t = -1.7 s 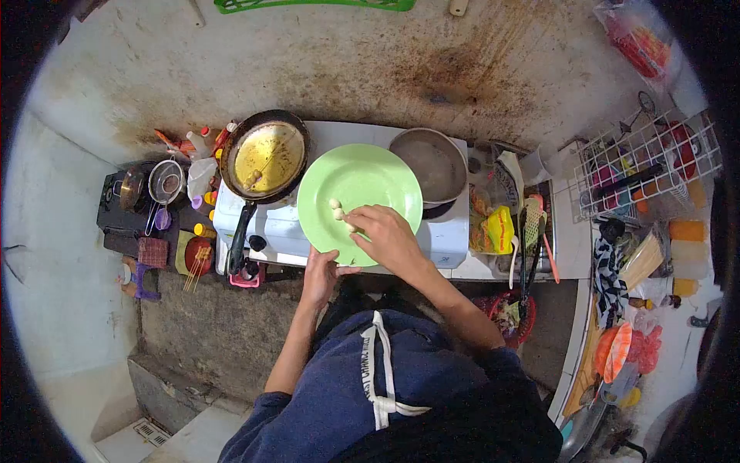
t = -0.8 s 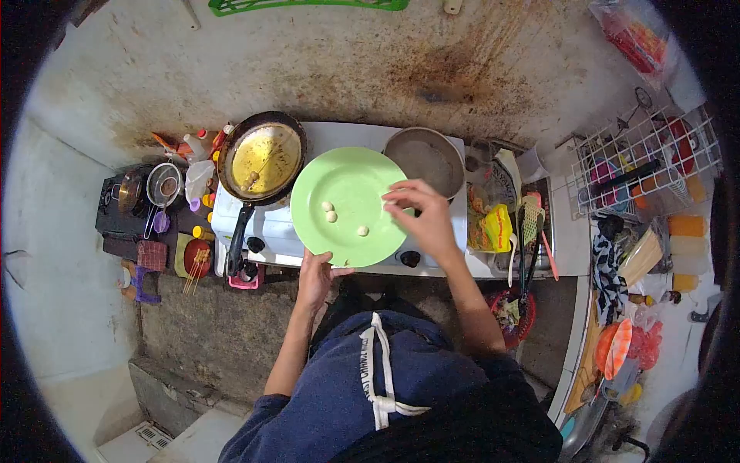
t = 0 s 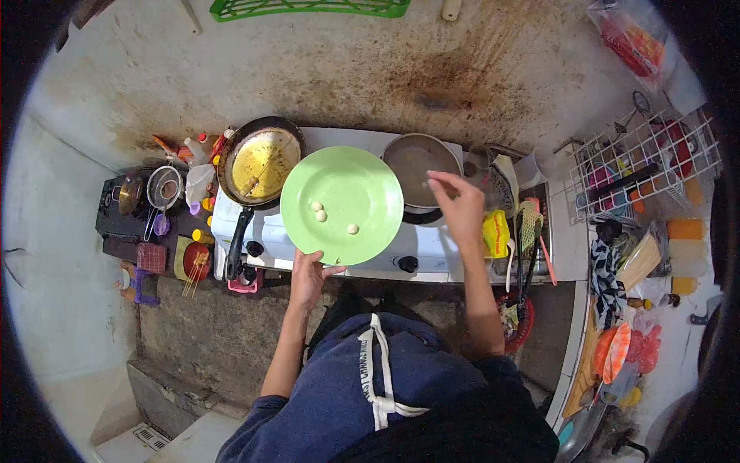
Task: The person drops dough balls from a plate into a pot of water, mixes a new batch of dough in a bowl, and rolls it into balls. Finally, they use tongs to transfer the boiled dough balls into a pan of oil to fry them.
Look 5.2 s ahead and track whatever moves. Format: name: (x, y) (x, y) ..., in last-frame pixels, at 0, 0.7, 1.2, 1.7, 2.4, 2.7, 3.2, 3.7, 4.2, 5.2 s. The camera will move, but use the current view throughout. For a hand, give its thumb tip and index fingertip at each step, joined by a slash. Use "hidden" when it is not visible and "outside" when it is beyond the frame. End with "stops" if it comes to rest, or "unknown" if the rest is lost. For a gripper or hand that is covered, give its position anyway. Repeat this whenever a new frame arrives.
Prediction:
light green plate: (342, 206) (345, 211) (318, 202) (334, 206) (361, 212) (364, 217) (343, 211) (345, 213) (365, 217) (339, 215)
small dough ball: (353, 228) (383, 222) (436, 188) (427, 149) hidden hidden hidden hidden hidden hidden
small dough ball: (321, 215) (325, 219) (299, 215) (313, 217) (340, 220) (348, 225) (435, 180) hidden hidden hidden
small dough ball: (317, 206) (320, 210) (293, 205) (308, 206) (336, 210) (340, 214) (319, 211) (322, 212) (341, 215) (421, 163)
left hand: (319, 252)/(313, 229) (323, 254)/(319, 231) (298, 250)/(293, 227) (313, 252)/(306, 229) (334, 256)/(331, 233) (336, 259)/(334, 235) (321, 255)/(315, 232) (322, 256)/(317, 234) (338, 260)/(334, 236) (317, 258)/(312, 236)
right hand: (433, 185)/(433, 175) (385, 221)/(379, 213) (437, 188)/(439, 183) (440, 148)/(440, 142) (346, 232)/(341, 209) (351, 229)/(351, 211) (437, 182)/(435, 173) (455, 171)/(453, 160) (355, 224)/(348, 209) (421, 167)/(421, 157)

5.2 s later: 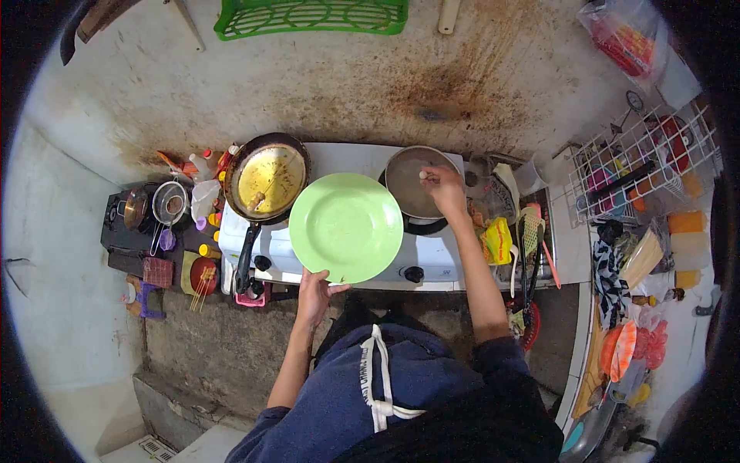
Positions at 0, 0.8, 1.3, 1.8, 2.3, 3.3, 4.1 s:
light green plate: (346, 228) (421, 248) (531, 343) (614, 413) (644, 386) (647, 376) (647, 376)
metal spoon: hidden hidden (618, 367) (618, 367) (618, 367) (622, 357) (630, 356)
left hand: (326, 271)/(320, 249) (376, 277)/(381, 254) (497, 351)/(503, 330) (599, 408)/(604, 390) (610, 393)/(618, 386) (607, 370)/(616, 351) (611, 367)/(615, 353)
right hand: (423, 179)/(424, 169) (485, 274)/(490, 260) (553, 386)/(555, 378) (592, 442)/(594, 434) (630, 408)/(630, 405) (624, 368)/(624, 364) (630, 371)/(633, 361)

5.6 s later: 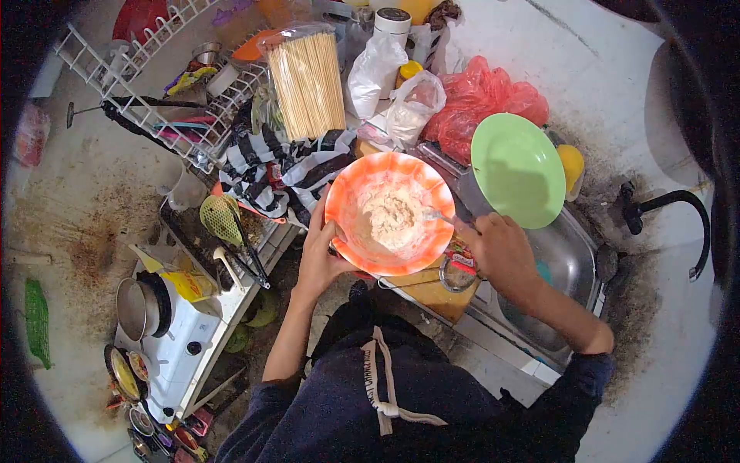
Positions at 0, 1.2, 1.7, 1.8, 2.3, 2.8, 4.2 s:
metal spoon: (442, 216) (479, 206) (427, 187) (425, 186) (439, 90) (417, 102) (442, 103)
left hand: (371, 259)/(345, 234) (371, 256)/(347, 240) (372, 258)/(347, 240) (373, 259)/(347, 240) (379, 275)/(331, 200) (379, 275)/(325, 200) (381, 276)/(326, 203)
right hand: (477, 241)/(464, 217) (523, 229)/(524, 230) (478, 211)/(470, 196) (474, 209)/(463, 192) (459, 88)/(466, 86) (433, 104)/(442, 103) (468, 105)/(470, 105)

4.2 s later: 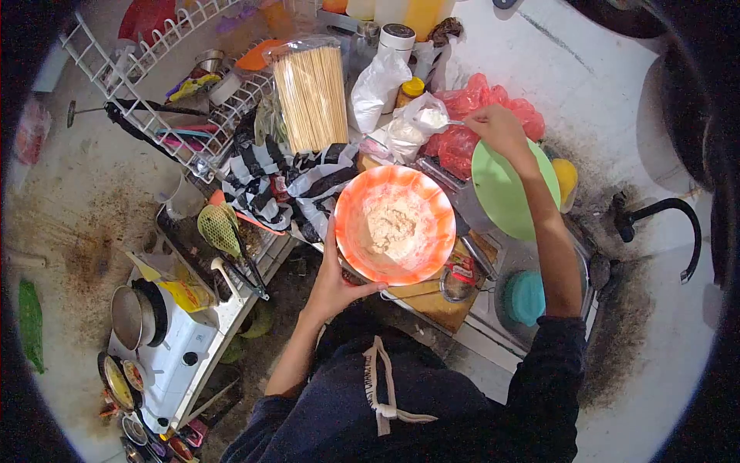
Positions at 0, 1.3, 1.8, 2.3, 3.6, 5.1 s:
metal spoon: (446, 120) (433, 205) (417, 234) (426, 239) (407, 215) hidden
left hand: (386, 287)/(333, 216) (387, 288)/(332, 217) (381, 283)/(351, 250) (383, 283)/(351, 255) (385, 279)/(352, 241) (391, 289)/(339, 234)
right hand: (469, 122)/(471, 122) (460, 204)/(463, 199) (442, 241)/(439, 238) (455, 248)/(446, 238) (435, 224)/(425, 210) (451, 243)/(445, 222)

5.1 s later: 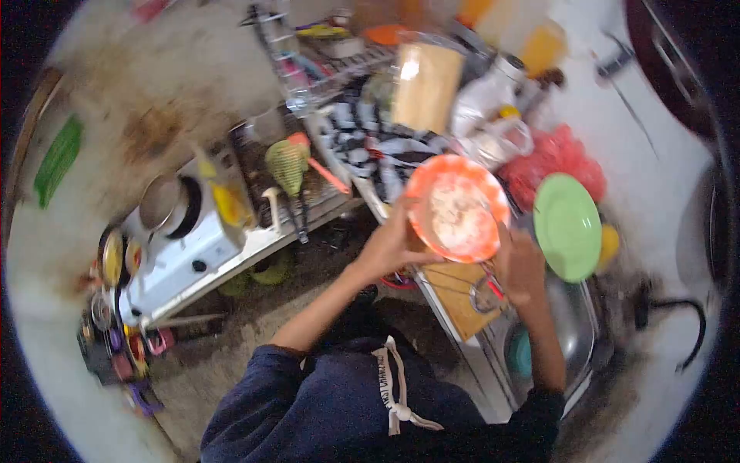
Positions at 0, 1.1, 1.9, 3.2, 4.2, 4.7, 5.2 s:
black and steel tongs: (297, 208) (297, 208) (297, 208) (221, 183) (98, 265) (93, 250) (95, 249)
left hand: (440, 261)/(415, 196) (134, 361)/(140, 337) (130, 296)/(143, 283) (167, 293)/(175, 290) (99, 335)/(101, 330) stops
right hand: (502, 245)/(503, 227) (140, 385)/(132, 365) (120, 284)/(130, 261) (218, 239)/(230, 220) (94, 261)/(87, 253) (85, 252)/(89, 236) (86, 248)/(98, 244)

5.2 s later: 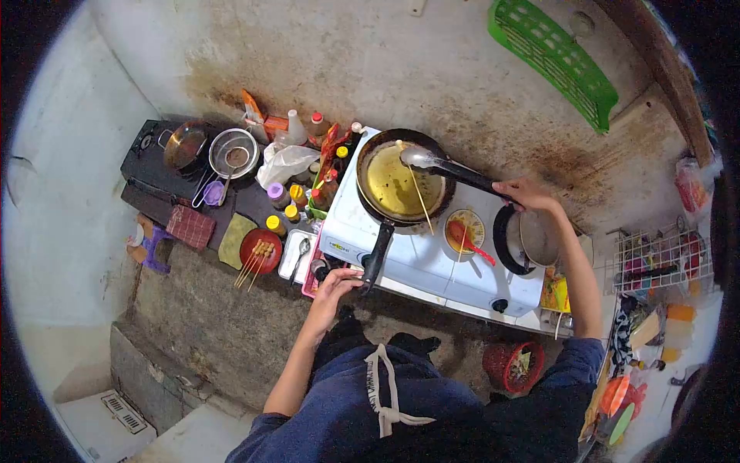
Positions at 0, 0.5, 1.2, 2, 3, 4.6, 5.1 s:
black and steel tongs: (453, 171) (443, 181) (431, 185) (428, 176) (430, 181) (576, 309) (611, 335)
bamboo skewer of dough balls: (415, 185) (412, 187) (405, 188) (398, 179) (403, 186) (502, 221) hidden
left hand: (350, 282)/(356, 273) (361, 283)/(368, 275) (357, 281)/(363, 274) (355, 285)/(362, 277) (372, 289)/(379, 281) (536, 342)/(534, 336) (576, 351)/(573, 345)
right hand: (493, 186)/(501, 201) (466, 196)/(479, 183) (454, 208)/(466, 185) (446, 194)/(458, 179) (444, 205)/(460, 198) (559, 328)/(571, 330) (589, 346)/(596, 337)

